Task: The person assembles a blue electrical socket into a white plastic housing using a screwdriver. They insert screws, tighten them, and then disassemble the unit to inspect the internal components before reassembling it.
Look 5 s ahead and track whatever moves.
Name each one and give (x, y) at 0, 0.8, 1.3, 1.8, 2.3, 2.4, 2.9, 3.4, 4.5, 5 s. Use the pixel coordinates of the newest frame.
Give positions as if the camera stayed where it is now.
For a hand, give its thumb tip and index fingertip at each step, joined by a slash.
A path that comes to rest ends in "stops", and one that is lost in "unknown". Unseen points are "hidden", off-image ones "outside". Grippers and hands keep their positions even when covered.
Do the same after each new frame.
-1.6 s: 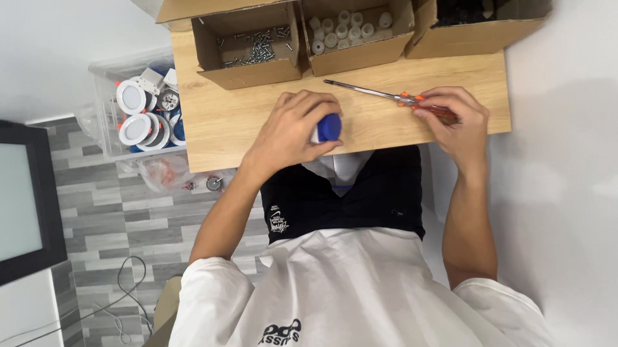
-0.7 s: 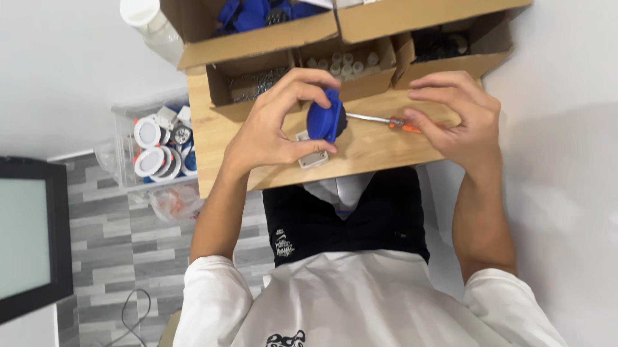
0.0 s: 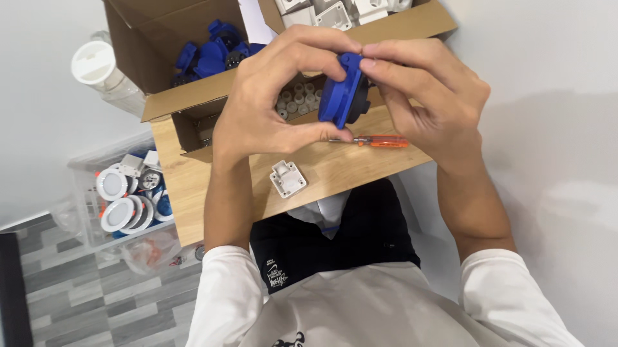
blue socket with hinged lid and black back: (345, 92) (161, 48) (183, 55) (177, 73) (148, 82) (142, 79) (160, 68) (167, 75) (168, 67) (175, 69)
orange-handled screwdriver: (357, 141) (357, 141) (347, 139) (363, 131) (269, 49) (258, 58) (274, 51) (262, 70) (289, 50) (300, 51)
left hand: (360, 139)/(342, 78) (191, 92)/(122, 26) (244, 96)/(164, 16) (259, 99)/(168, 39) (218, 83)/(137, 42) (214, 75)/(136, 38) (209, 54)/(166, 25) (202, 61)/(181, 52) (197, 65)/(169, 39) (204, 65)/(178, 40)
right hand: (378, 59)/(364, 66) (418, 73)/(412, 72) (340, 146)/(340, 132) (371, 134)/(362, 124) (312, 33)/(291, 50) (295, 36)/(275, 57) (300, 33)/(280, 51) (293, 78)/(264, 73) (293, 37)/(256, 58) (303, 36)/(268, 59)

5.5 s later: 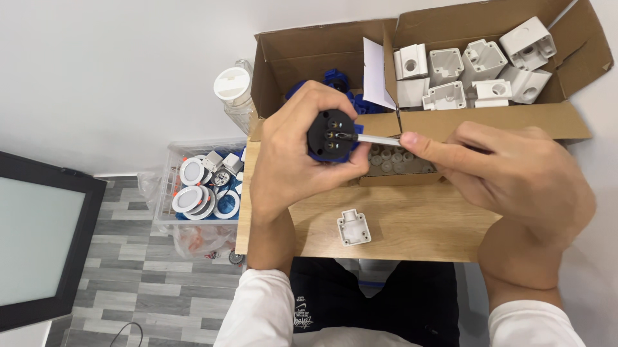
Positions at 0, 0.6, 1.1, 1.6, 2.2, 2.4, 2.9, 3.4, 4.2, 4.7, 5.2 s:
blue socket with hinged lid and black back: (333, 135) (308, 127) (317, 132) (324, 139) (384, 93) (401, 89) (394, 87) (380, 99) (377, 82) (383, 91) (391, 88)
orange-handled screwdriver: (415, 145) (431, 145) (432, 144) (411, 157) (467, 125) (459, 125) (435, 116) (488, 83) (425, 126) (447, 108) (465, 108)
left hand: (364, 138)/(351, 118) (345, 125)/(323, 108) (350, 129)/(333, 113) (359, 133)/(343, 120) (390, 120)/(386, 71) (391, 100)/(402, 66) (380, 69)/(410, 53) (359, 58)/(385, 103) (359, 72)/(390, 58) (401, 103)/(406, 62) (399, 113)/(390, 57)
right hand: (444, 138)/(410, 137) (420, 131)/(398, 140) (435, 120)/(389, 139) (418, 152)/(386, 148) (435, 121)/(455, 101) (405, 138)/(437, 79) (393, 105)/(411, 60) (441, 76)/(428, 90) (378, 112)/(398, 76) (399, 96)/(411, 60) (425, 85)/(426, 70)

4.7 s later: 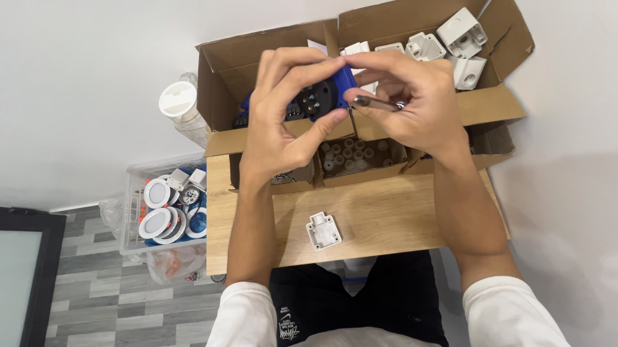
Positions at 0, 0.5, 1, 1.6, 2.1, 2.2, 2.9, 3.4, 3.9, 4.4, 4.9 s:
blue socket with hinged lid and black back: (326, 94) (333, 91) (333, 88) (337, 88) (334, 92) (335, 93) (343, 93) (344, 94) (344, 89) (336, 84) (339, 91)
orange-handled screwdriver: (391, 105) (408, 103) (407, 113) (419, 106) (415, 110) (413, 110) (424, 111) (426, 121) (419, 114) (417, 115) (419, 109)
left hand: (344, 105)/(341, 64) (342, 115)/(327, 60) (340, 109)/(326, 62) (336, 110)/(329, 57) (336, 111)/(334, 68) (332, 112)/(333, 73) (352, 127)/(338, 58) (349, 121)/(332, 66) (351, 122)/(330, 57) (328, 106)/(318, 58) (331, 111)/(324, 86)
right hand: (344, 98)/(350, 60) (368, 84)/(365, 70) (363, 94)/(357, 54) (363, 97)/(371, 80) (360, 102)/(368, 52) (361, 100)/(367, 53) (375, 84)/(372, 83) (370, 105)/(370, 64) (363, 102)/(372, 69) (358, 102)/(373, 63) (370, 94)/(370, 61)

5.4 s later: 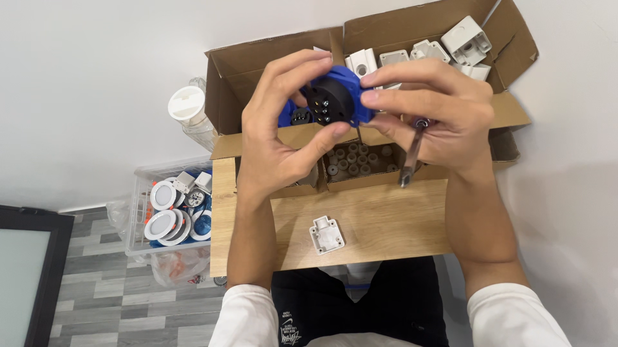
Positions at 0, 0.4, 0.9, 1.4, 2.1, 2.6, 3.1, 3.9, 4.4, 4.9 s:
blue socket with hinged lid and black back: (336, 98) (332, 101) (340, 114) (332, 117) (334, 111) (271, 88) (279, 102) hidden hidden hidden
orange-handled screwdriver: (420, 130) (412, 135) (408, 140) (423, 152) (406, 143) (334, 220) (333, 225) (400, 163) (416, 182) (406, 179)
white plastic socket housing: (326, 235) (326, 235) (326, 235) (326, 235) (326, 235) (326, 235) (321, 241) (337, 121) (344, 129) (337, 127)
left hand: (345, 120)/(329, 67) (343, 119)/(325, 71) (330, 125)/(337, 90) (337, 132)/(301, 109) (324, 129)/(314, 79) (284, 92)/(269, 68) (292, 80)/(282, 58) (327, 136)/(332, 78) (309, 149)/(323, 76) (317, 168)/(329, 87)
right hand: (368, 114)/(370, 97) (357, 121)/(363, 89) (344, 151)/(356, 74) (353, 158)/(411, 119) (349, 149)/(359, 74) (323, 245)/(315, 221) (333, 250)/(324, 226) (366, 138)/(360, 112) (360, 163)/(374, 99) (350, 149)/(363, 108)

